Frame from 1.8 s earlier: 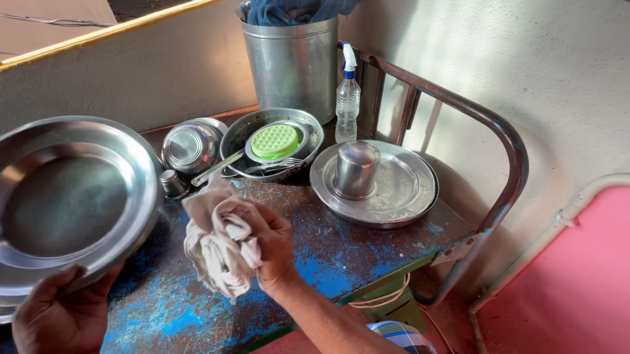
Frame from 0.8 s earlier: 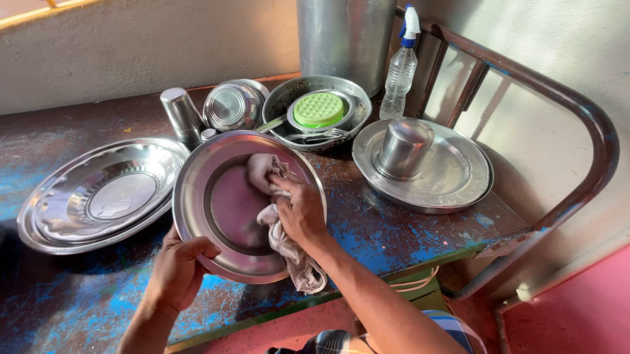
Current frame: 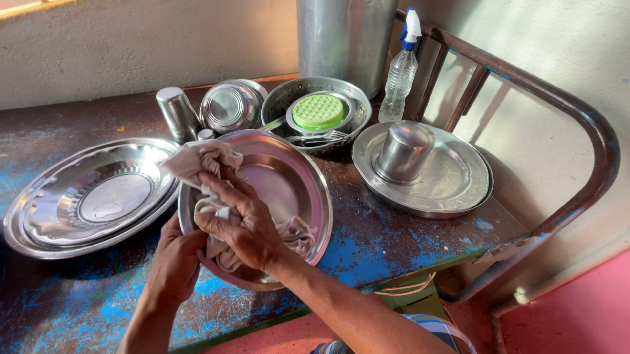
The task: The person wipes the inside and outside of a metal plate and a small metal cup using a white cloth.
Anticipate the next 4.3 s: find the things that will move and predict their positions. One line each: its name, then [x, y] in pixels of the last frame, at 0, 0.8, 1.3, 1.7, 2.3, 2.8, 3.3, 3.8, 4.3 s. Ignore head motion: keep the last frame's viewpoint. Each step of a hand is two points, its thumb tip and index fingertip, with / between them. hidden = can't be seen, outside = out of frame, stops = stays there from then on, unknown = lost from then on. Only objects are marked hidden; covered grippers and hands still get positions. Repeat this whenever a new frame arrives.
round steel plate: [256, 208] [251, 199] [243, 192] [235, 184] [238, 192] [245, 199] [253, 210] [245, 202] [248, 196]
white cloth: [219, 192] [273, 164] [280, 208] [269, 205] [260, 194] [213, 190] [188, 170] [215, 143] [165, 181]
left hand: [213, 235]/[216, 205] [220, 248]/[213, 203] [211, 245]/[203, 204] [204, 239]/[194, 200] [210, 240]/[198, 200] [212, 237]/[205, 203] [215, 245]/[205, 198] [214, 250]/[198, 189] [214, 246]/[205, 208]
right hand: [200, 219]/[205, 173] [264, 168]/[256, 153] [275, 195]/[261, 181] [264, 185]/[260, 174] [245, 201]/[252, 173] [203, 214]/[203, 189] [223, 176]/[225, 131] [239, 163]/[230, 134] [212, 207]/[180, 180]

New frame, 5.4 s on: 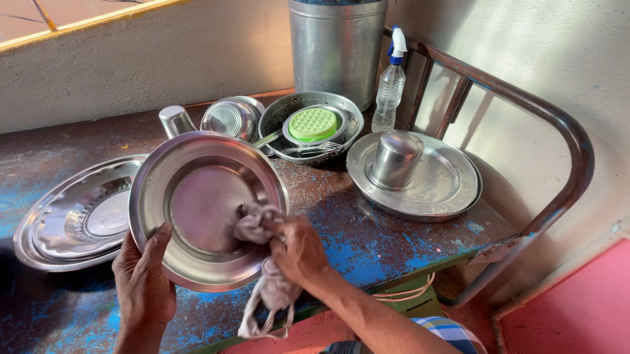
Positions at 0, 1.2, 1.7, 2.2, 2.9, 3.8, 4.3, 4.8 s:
round steel plate: [209, 210] [258, 203] [254, 203] [253, 212] [231, 209] [195, 172] [255, 194] [208, 191]
white cloth: [268, 264] [168, 182] [150, 210] [292, 202] [283, 175] [212, 247] [255, 191] [275, 197]
left hand: [164, 231]/[163, 217] [211, 243]/[203, 199] [209, 248]/[213, 224] [221, 258]/[210, 200] [202, 243]/[196, 229] [159, 218]/[157, 210] [209, 220]/[216, 219] [155, 213]/[163, 204]
right hand: [277, 240]/[263, 224] [213, 192]/[197, 171] [200, 211]/[180, 195] [297, 152]/[299, 136] [278, 169]/[293, 139] [214, 256]/[216, 234] [222, 189]/[222, 173] [269, 188]/[273, 175]

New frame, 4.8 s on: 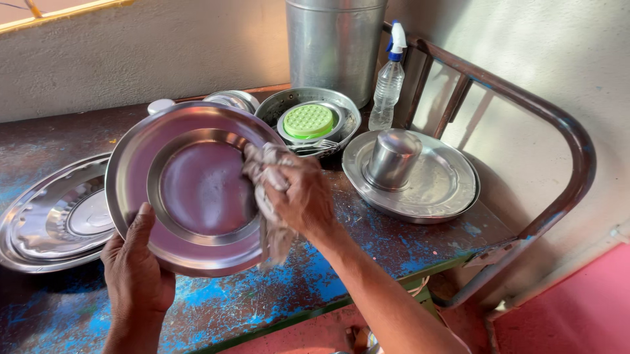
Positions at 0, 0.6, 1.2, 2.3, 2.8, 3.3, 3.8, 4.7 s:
round steel plate: [200, 188] [203, 196] [252, 227] [219, 204] [231, 186] [221, 195] [222, 206] [229, 210]
white cloth: [270, 195] [265, 211] [216, 229] [313, 216] [279, 146] [175, 169] [186, 161] [155, 197]
left hand: [143, 211]/[152, 201] [141, 211]/[152, 204] [203, 251]/[206, 225] [89, 230]/[150, 211] [144, 208]/[177, 207] [140, 196]/[171, 191] [157, 204]/[163, 193] [151, 201]/[184, 218]
right hand: [264, 186]/[269, 173] [261, 200]/[262, 184] [221, 231]/[209, 216] [309, 157]/[304, 161] [319, 97]/[304, 93] [172, 189]/[179, 146] [197, 170]/[204, 159] [194, 158]/[197, 141]

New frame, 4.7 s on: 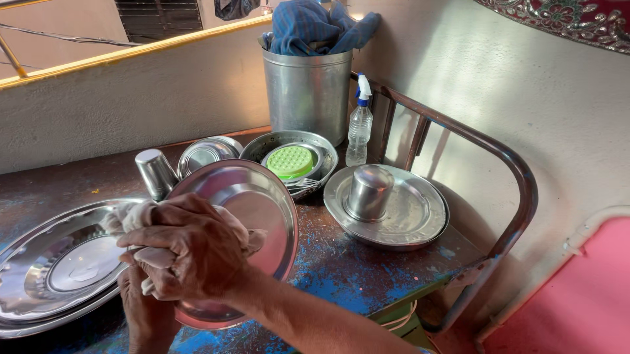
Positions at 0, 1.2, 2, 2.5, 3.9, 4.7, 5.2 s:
round steel plate: [224, 242] [225, 251] [222, 241] [218, 250] [209, 243] [207, 243] [213, 241]
white cloth: [157, 234] [187, 220] [279, 201] [278, 201] [211, 201] [217, 209] [199, 199]
left hand: [151, 238]/[182, 252] [164, 228]/[185, 238] [187, 234]/[185, 235] [185, 237]/[185, 233] [191, 217]/[189, 218] [194, 200]/[194, 207] [184, 202]/[172, 214]
right hand: [194, 196]/[196, 180] [190, 241]/[162, 214] [260, 151]/[262, 155] [285, 160]/[275, 169] [205, 163]/[209, 159] [211, 146]/[216, 154] [187, 160]/[199, 159]

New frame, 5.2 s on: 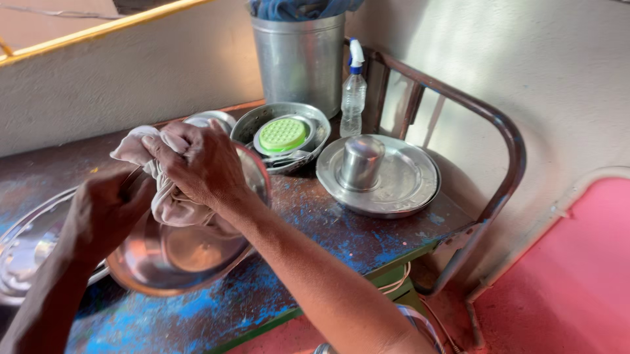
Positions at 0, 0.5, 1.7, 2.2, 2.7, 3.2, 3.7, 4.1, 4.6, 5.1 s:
round steel plate: [189, 224] [175, 237] [172, 241] [182, 228] [181, 236] [176, 238] [172, 235] [182, 228] [181, 217] [190, 230]
white cloth: [165, 182] [154, 183] [169, 183] [207, 199] [209, 212] [201, 229] [210, 234] [255, 199] [134, 177] [168, 153]
left hand: [155, 187]/[144, 200] [149, 197]/[145, 208] [149, 178]/[140, 195] [133, 180]/[152, 201] [108, 206]/[132, 215] [98, 227]/[120, 235] [107, 245]/[125, 248] [96, 241]/[118, 239] [104, 205]/[125, 212] [113, 212]/[135, 227]
right hand: [148, 143]/[164, 142] [165, 141]/[174, 142] [176, 148]/[185, 153] [204, 186]/[210, 179] [203, 184]/[203, 180] [197, 235]/[199, 225] [212, 231]/[221, 220] [256, 175]/[257, 179] [210, 138]/[201, 140] [137, 146]/[123, 127]

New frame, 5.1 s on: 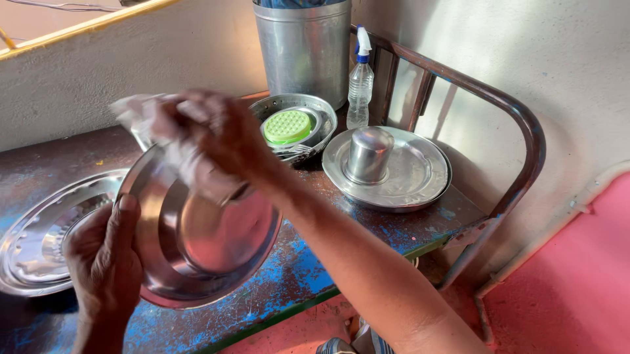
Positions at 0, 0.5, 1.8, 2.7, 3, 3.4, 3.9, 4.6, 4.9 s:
round steel plate: [200, 224] [199, 228] [178, 194] [185, 181] [206, 191] [212, 195] [175, 153] [214, 154] [173, 207]
white cloth: [177, 146] [184, 160] [262, 160] [233, 175] [225, 160] [269, 183] [229, 208] [307, 206] [256, 199]
left hand: [122, 205]/[145, 221] [145, 195]/[144, 196] [107, 193]/[121, 192] [115, 172]/[136, 178] [126, 190]/[151, 201] [137, 198]/[161, 206] [89, 187]/[118, 194] [129, 193]/[144, 188] [64, 213]/[147, 180]
right hand: [146, 138]/[131, 118] [166, 133]/[179, 121] [253, 135]/[248, 140] [234, 166]/[243, 147] [215, 144]/[214, 115] [262, 163]/[258, 148] [241, 204]/[223, 180] [288, 171]/[285, 165] [256, 234]/[233, 214]

